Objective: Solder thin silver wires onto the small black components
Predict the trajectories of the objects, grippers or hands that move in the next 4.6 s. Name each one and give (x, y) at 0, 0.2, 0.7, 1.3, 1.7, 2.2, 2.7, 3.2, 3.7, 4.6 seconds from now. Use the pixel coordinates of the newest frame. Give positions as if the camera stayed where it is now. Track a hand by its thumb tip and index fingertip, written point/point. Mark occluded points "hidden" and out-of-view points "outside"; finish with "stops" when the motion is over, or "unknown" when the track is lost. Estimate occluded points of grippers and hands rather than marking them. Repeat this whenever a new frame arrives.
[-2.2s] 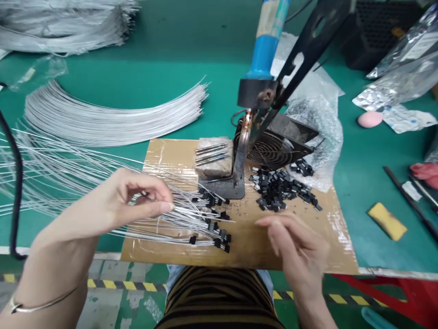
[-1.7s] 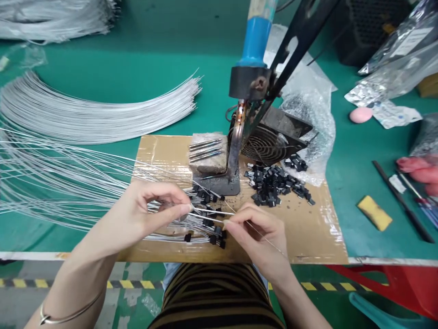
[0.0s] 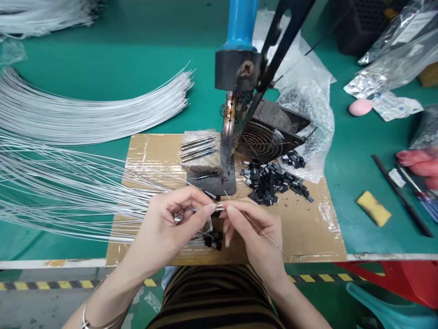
right hand: (228, 208)/(220, 205) (226, 210)/(219, 204) (225, 210)/(221, 210) (228, 209)/(223, 214) (228, 208)/(223, 213) (227, 204)/(224, 210) (226, 208)/(221, 205) (227, 210)/(222, 206) (228, 209)/(224, 210) (231, 208)/(226, 210)

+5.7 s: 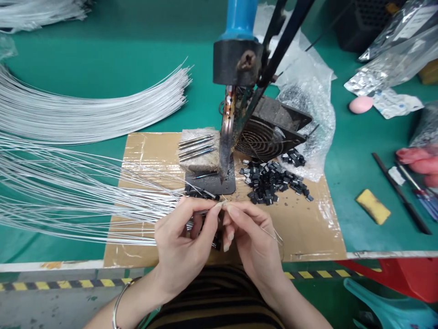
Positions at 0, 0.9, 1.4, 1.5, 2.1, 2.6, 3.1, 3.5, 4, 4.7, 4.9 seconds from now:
pair of thin silver wires: (200, 212) (196, 206) (195, 204) (195, 204) (200, 213) (200, 211) (199, 202) (199, 195) (197, 188) stops
strand of solder wire: (260, 222) (310, 227) (316, 229) (309, 224) (267, 220) (266, 226) (263, 227) (262, 224) (262, 212) stops
small black component: hidden hidden hidden (265, 202) (226, 209) (227, 208) (227, 197) (226, 190) (225, 183) stops
left hand: (214, 210)/(219, 210) (209, 203)/(213, 204) (208, 202)/(209, 204) (208, 203)/(210, 205) (218, 212)/(221, 218) (219, 210)/(221, 217) (217, 199)/(217, 205) (217, 192)/(216, 198) (216, 185)/(216, 189) stops
right hand: (230, 209)/(225, 209) (278, 203)/(280, 200) (272, 204)/(274, 201) (266, 204)/(268, 201) (226, 206)/(228, 207) (238, 202)/(229, 200) (253, 208)/(250, 219) (242, 205)/(249, 217) (242, 195)/(248, 208) stops

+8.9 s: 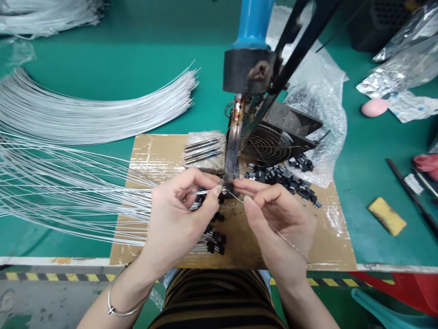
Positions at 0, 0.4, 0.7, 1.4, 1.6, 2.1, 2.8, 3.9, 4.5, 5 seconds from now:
strand of solder wire: (267, 223) (267, 223) (266, 223) (264, 225) (263, 225) (261, 229) (261, 230) (256, 232) stops
right hand: (244, 198)/(249, 213) (244, 198)/(249, 213) (243, 198)/(249, 213) (242, 200)/(248, 214) (241, 200)/(247, 213) (239, 204)/(242, 213) (239, 204)/(243, 213) (236, 207)/(239, 212) stops

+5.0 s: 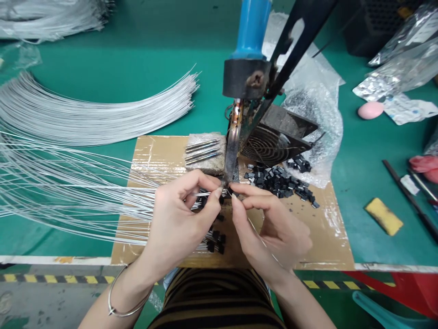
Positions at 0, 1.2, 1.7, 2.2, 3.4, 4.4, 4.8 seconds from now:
pair of thin silver wires: (202, 194) (202, 209) (203, 210) (197, 209) (181, 206) hidden hidden
strand of solder wire: (255, 231) (265, 232) (266, 231) hidden hidden hidden hidden
small black component: (229, 191) (228, 205) (229, 207) (224, 208) (212, 204) hidden hidden
left hand: (221, 192)/(221, 197) (218, 207)/(217, 212) (216, 208)/(214, 210) (209, 211)/(209, 212) (194, 201)/(197, 204) (152, 125)/(147, 128) (143, 157)/(137, 163)
right hand: (235, 205)/(236, 208) (233, 204)/(232, 213) (234, 203)/(234, 213) (314, 202)/(267, 192) (327, 202)/(284, 195) (320, 201)/(281, 197) unknown

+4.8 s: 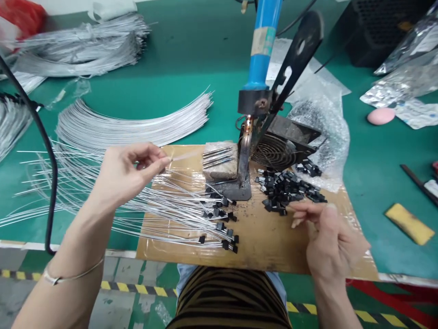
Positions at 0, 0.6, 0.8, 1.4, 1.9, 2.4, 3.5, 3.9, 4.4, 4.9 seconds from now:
pair of thin silver wires: (174, 158) (206, 222) (214, 222) (214, 214) (218, 212) stops
left hand: (170, 161)/(165, 166) (198, 216)/(194, 224) (220, 226)/(226, 223) (230, 214)/(226, 221) (231, 212)/(228, 217) (231, 214)/(230, 221) (229, 213)/(232, 218) (228, 209)/(229, 212) (228, 212)/(231, 213) (229, 213)/(231, 216)

